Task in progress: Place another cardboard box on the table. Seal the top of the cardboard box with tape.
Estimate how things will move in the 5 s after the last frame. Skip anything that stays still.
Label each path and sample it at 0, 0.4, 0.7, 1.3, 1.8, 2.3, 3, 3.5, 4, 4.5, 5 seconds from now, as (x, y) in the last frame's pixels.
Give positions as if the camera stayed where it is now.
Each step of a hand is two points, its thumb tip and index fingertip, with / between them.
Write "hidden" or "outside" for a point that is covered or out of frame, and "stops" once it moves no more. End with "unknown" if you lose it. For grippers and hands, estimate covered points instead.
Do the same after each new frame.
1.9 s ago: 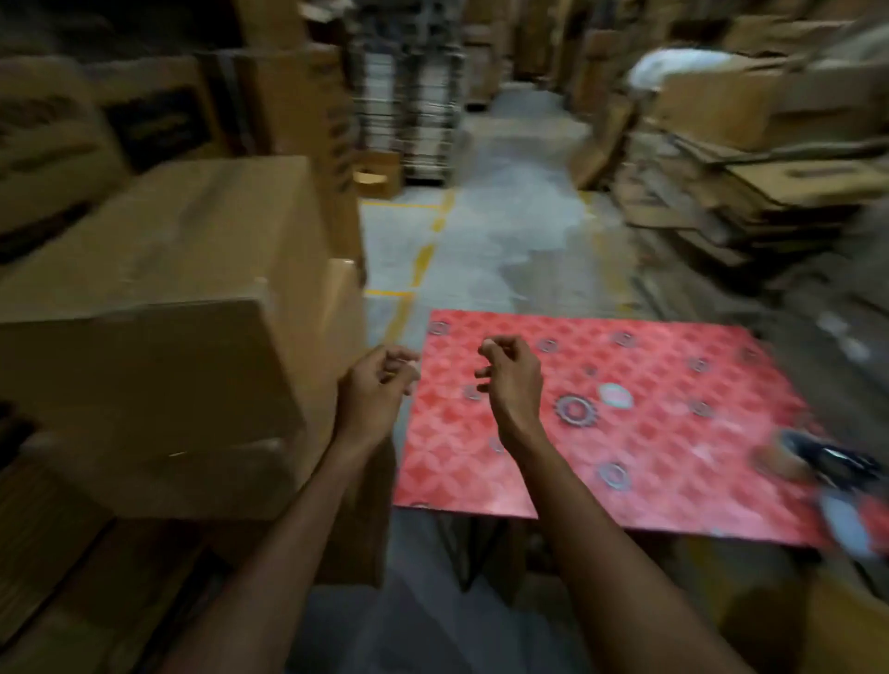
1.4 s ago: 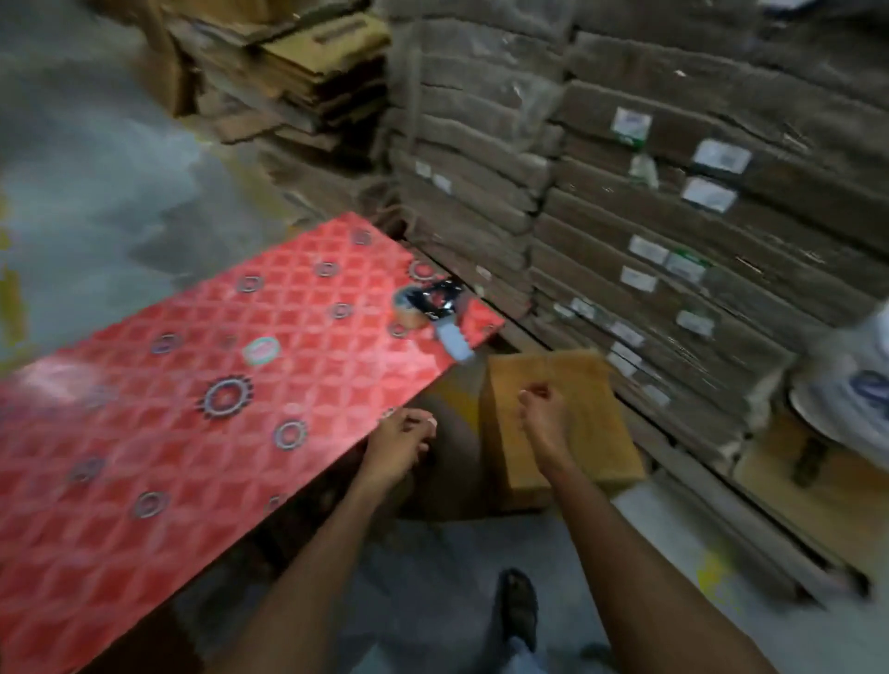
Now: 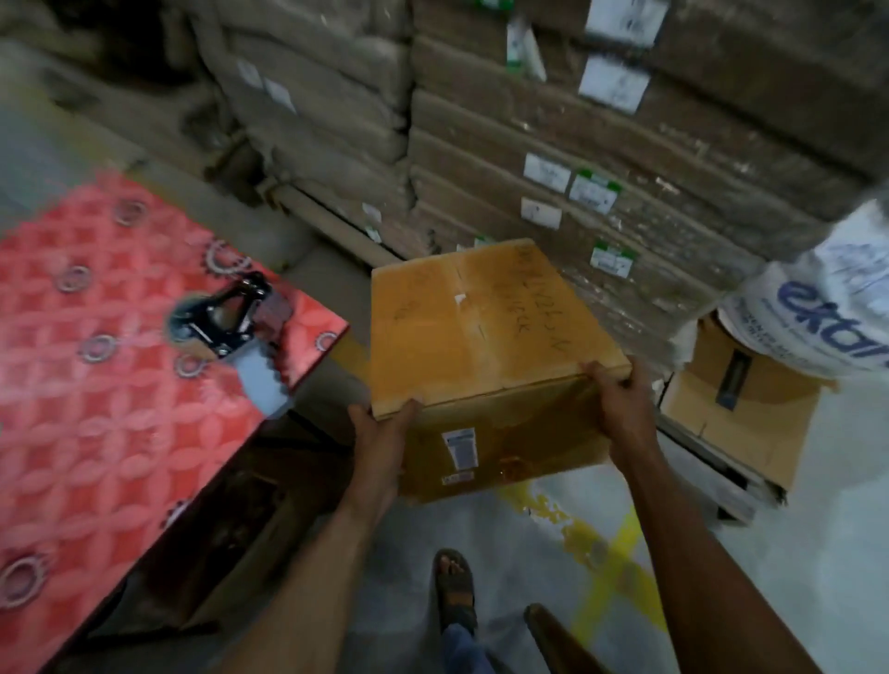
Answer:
cardboard box with handwriting: (486, 359) (333, 237) outside outside outside outside outside outside outside outside outside
handheld tape dispenser: (236, 331) (236, 331) (236, 331) (236, 331) (218, 327) (137, 287) outside outside outside outside outside
left hand: (418, 401)/(386, 401) (73, 470)/(27, 425) unknown
right hand: (586, 353)/(606, 352) (618, 346)/(669, 307) outside outside (207, 382)/(261, 343) (140, 359)/(165, 346) outside outside outside outside outside

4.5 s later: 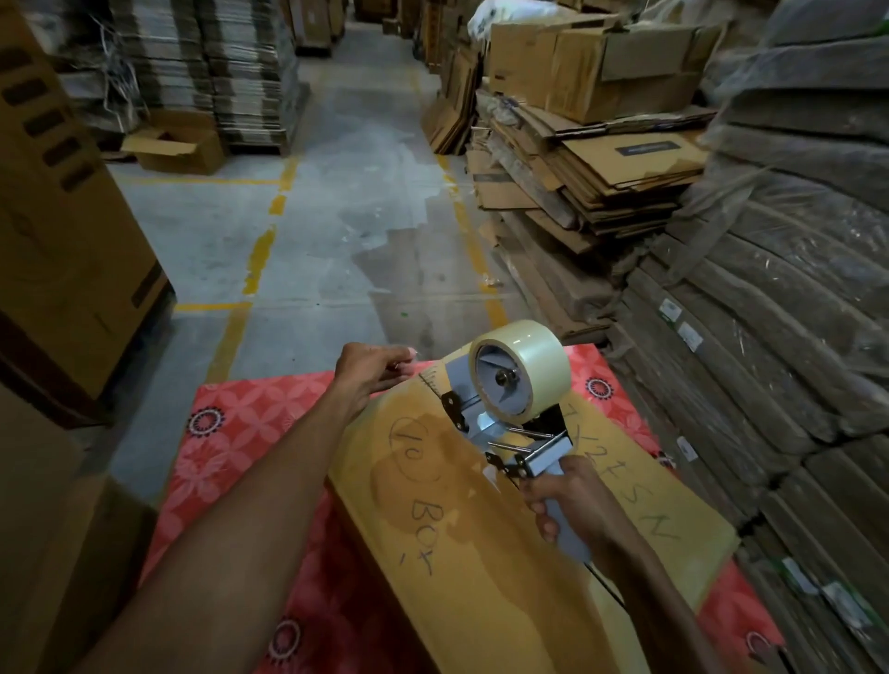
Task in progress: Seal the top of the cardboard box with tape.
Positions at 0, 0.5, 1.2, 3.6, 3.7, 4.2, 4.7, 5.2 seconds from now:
cardboard box with handwriting: (514, 521) (515, 514) (508, 512) (487, 481) (491, 483) (488, 472) (470, 442) (477, 448)
handheld tape dispenser: (514, 410) (508, 416) (507, 413) hidden hidden hidden (605, 505) (615, 557)
left hand: (416, 357)/(409, 359) (422, 371)/(412, 377) (436, 395)/(429, 378) (507, 462)/(478, 396) (521, 443)/(477, 395) (523, 494)/(498, 418) (499, 441)/(477, 389) (534, 427)/(479, 387)

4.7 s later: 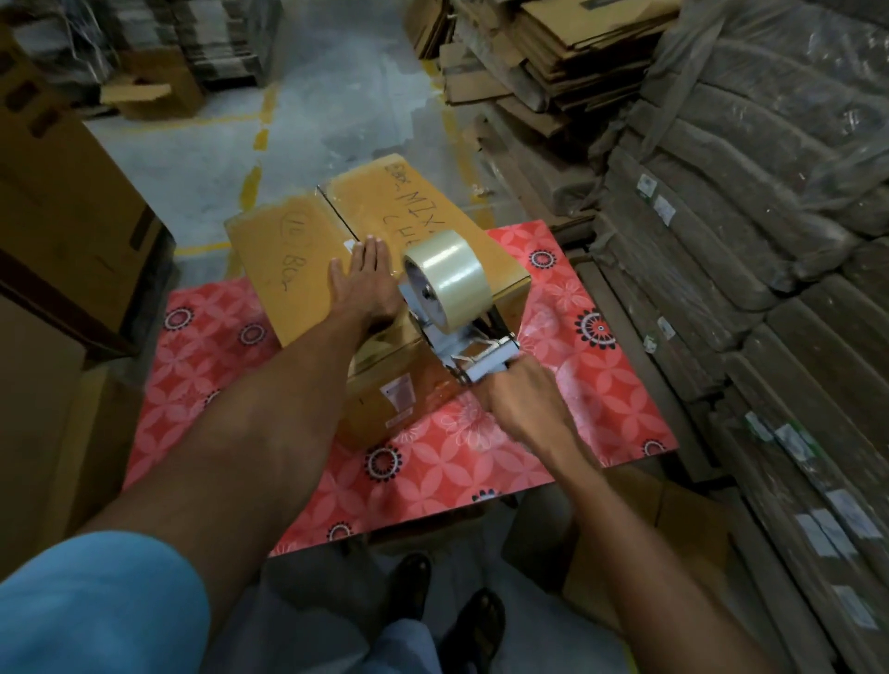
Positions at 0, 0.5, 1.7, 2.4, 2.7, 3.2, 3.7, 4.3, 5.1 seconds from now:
cardboard box with handwriting: (375, 292) (376, 293) (371, 303) (364, 298) (363, 296) (364, 294) (364, 304) (359, 307) (302, 328)
handheld tape dispenser: (456, 308) (485, 362) (587, 378) (577, 376) stops
left hand: (397, 286)/(377, 243) (418, 264)/(377, 240) (434, 369)/(425, 306) (340, 228)/(335, 202) (318, 203)/(327, 186) (321, 206)/(325, 185) (344, 253)/(349, 225) (367, 290)/(372, 255) (328, 316)/(296, 293)
right hand: (487, 377)/(477, 393) (509, 443)/(502, 452) (572, 432)/(593, 428) (352, 257)/(347, 251) (325, 220)/(330, 199) (337, 266)/(349, 238) (345, 289)/(356, 256) (365, 324)/(376, 286) (390, 369)/(422, 315)

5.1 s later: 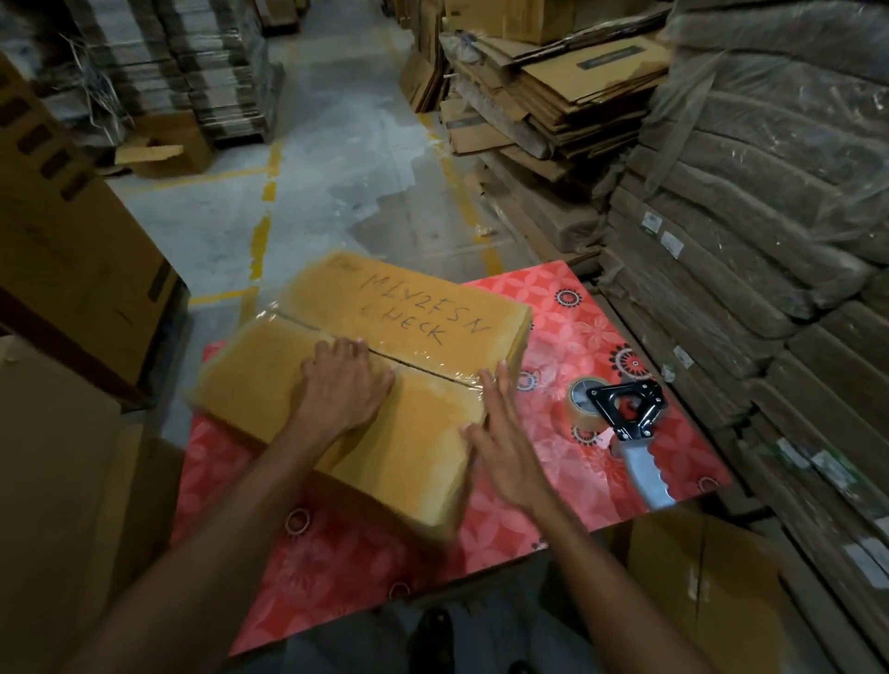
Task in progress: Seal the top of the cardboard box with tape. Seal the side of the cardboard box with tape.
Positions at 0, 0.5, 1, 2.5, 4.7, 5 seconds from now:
cardboard box with handwriting: (372, 382) (358, 426) (375, 407) (380, 383) hidden (395, 401)
handheld tape dispenser: (622, 417) (622, 417) (620, 411) (534, 254) (509, 269) (524, 304)
left hand: (390, 368)/(354, 346) (484, 396)/(480, 349) (514, 361)/(506, 322) (476, 294)/(471, 284) unknown
right hand: (462, 419)/(485, 364) (483, 390)/(483, 354) (620, 449)/(633, 466) (514, 323)/(522, 322) (513, 334)/(515, 337) (538, 376)/(535, 376)

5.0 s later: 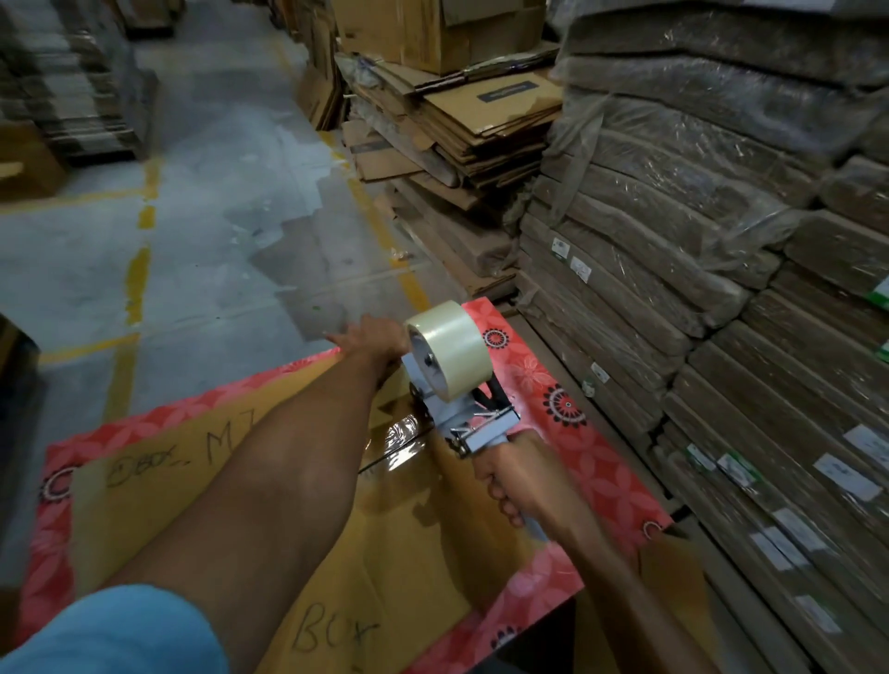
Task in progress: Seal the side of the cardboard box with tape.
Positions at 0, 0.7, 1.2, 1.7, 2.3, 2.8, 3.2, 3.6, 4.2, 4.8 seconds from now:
cardboard box with handwriting: (313, 514) (305, 519) (310, 528) (296, 501) (305, 506) (306, 513) (313, 522) (312, 526) (316, 530) (312, 549)
handheld tape dispenser: (456, 382) (443, 350) (499, 408) (476, 381) (521, 431) (536, 476) (554, 494) (562, 520) (552, 527) (579, 491)
left hand: (396, 340)/(382, 328) (400, 360)/(385, 311) (434, 377)/(390, 330) (401, 364)/(382, 312) (460, 416)/(476, 387) (484, 417)/(479, 407) (497, 436)/(477, 438) (516, 437)/(493, 440) (518, 454)/(506, 454) (535, 502)/(513, 476)
right hand: (481, 472)/(479, 476) (474, 441)/(471, 441) (535, 524)/(538, 525) (516, 488)/(511, 496) (563, 557)/(567, 569) (580, 615)/(587, 613) (603, 642)/(616, 647) (611, 666)/outside (556, 671)/outside (572, 591)/(569, 586)

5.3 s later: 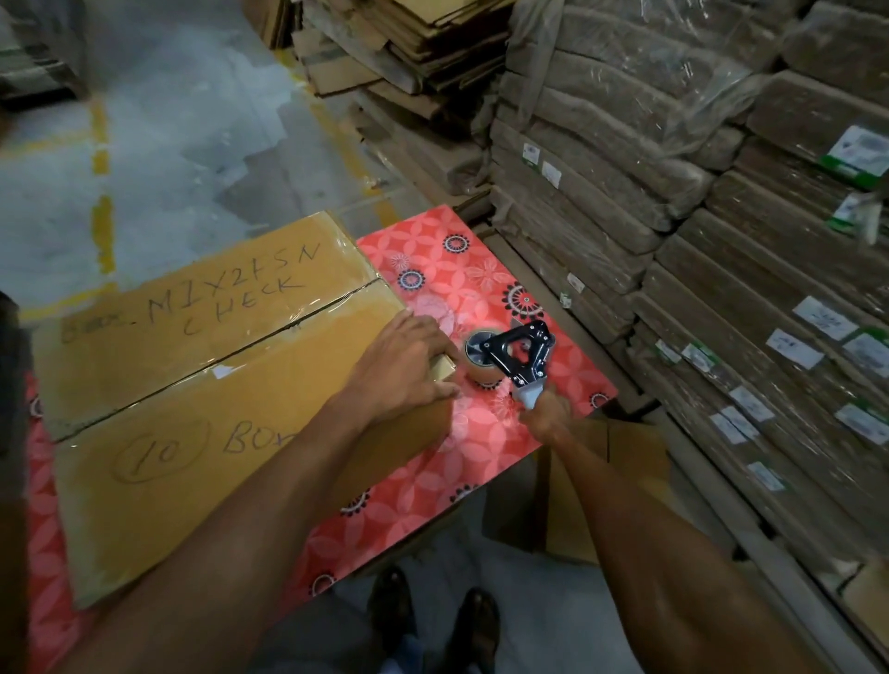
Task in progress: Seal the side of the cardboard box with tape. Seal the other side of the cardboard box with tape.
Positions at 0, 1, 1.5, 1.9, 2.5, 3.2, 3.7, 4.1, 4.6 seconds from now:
cardboard box with handwriting: (243, 396) (256, 380) (255, 377) (247, 385) (247, 393) (248, 409) (255, 402) (250, 394) (95, 426)
left hand: (465, 386)/(459, 355) (317, 211)/(328, 213) (330, 219)/(331, 210) (341, 253)/(347, 223) (368, 289)/(375, 255) (291, 343)/(276, 304) (142, 370)/(86, 339) (115, 330)/(81, 304) (212, 481)/(196, 519)
right hand: (525, 417)/(533, 416) (318, 231)/(326, 200) (337, 276)/(351, 241) (340, 284)/(352, 247) (368, 325)/(377, 282) (406, 382)/(414, 339) (264, 532)/(287, 482) (247, 510)/(278, 435) (218, 371)/(255, 370)

